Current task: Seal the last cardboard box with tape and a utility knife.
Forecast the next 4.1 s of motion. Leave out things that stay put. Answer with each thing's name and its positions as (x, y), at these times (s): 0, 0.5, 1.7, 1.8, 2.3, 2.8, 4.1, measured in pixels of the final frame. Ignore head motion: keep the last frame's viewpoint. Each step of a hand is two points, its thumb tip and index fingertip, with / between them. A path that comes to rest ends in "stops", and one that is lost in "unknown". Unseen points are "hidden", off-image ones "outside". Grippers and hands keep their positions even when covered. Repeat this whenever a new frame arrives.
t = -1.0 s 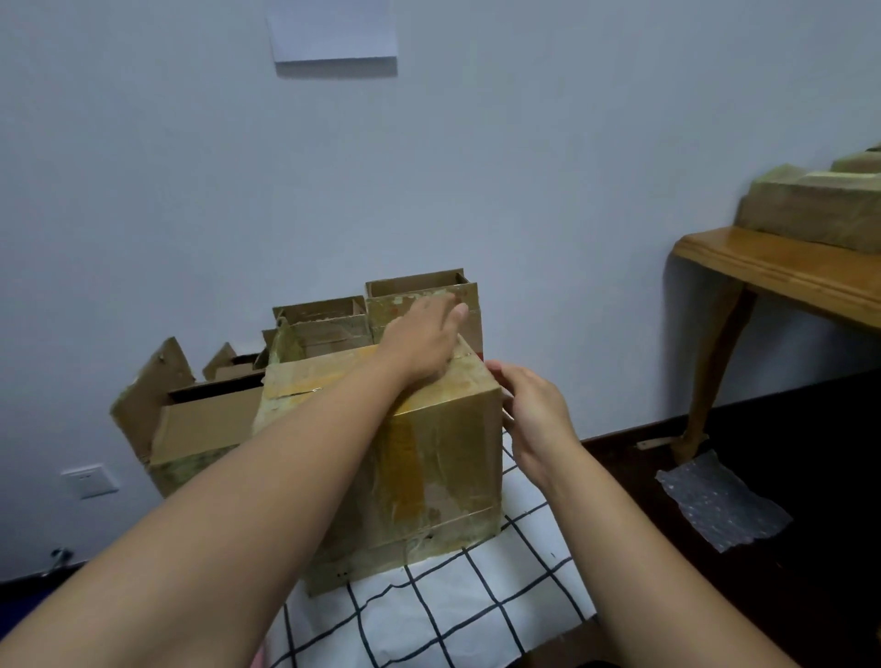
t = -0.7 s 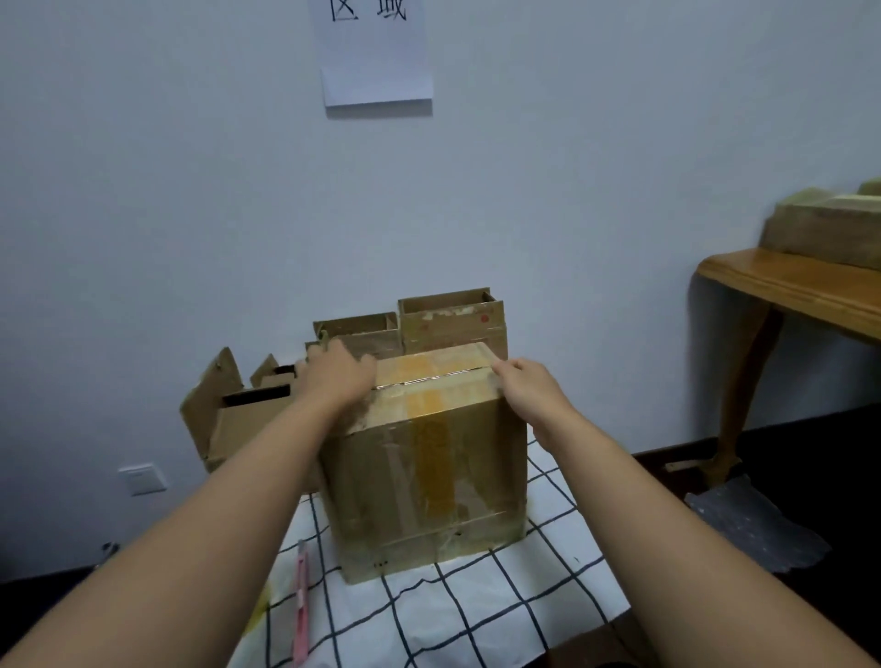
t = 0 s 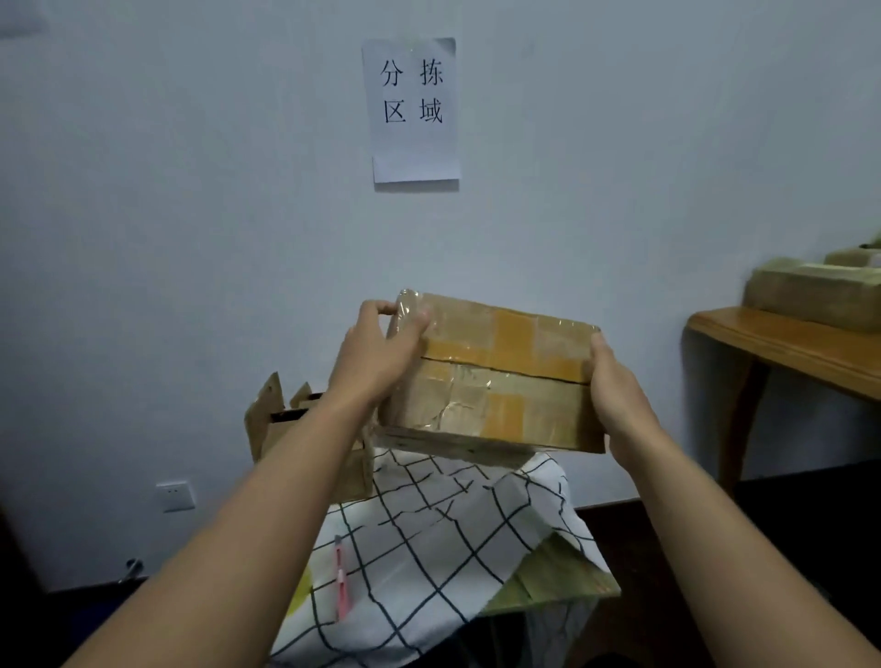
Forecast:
taped cardboard box with white label: (493, 381) (481, 421) (477, 356) (475, 363) (453, 392) (447, 400) (449, 406)
white tablecloth with black grid: (420, 544) (420, 544) (420, 544) (420, 544) (420, 544) (420, 544) (403, 564)
left hand: (431, 308)/(403, 306) (429, 361)/(381, 350) (412, 418)/(396, 382) (414, 422)/(395, 383) (420, 439)/(385, 421) (423, 446)/(385, 432) (499, 659)/(501, 597)
right hand: (596, 324)/(569, 356) (558, 363)/(564, 383) (528, 420)/(549, 376) (521, 420)/(544, 386) (483, 424)/(513, 411) (475, 439)/(503, 423) (522, 571)/(548, 531)

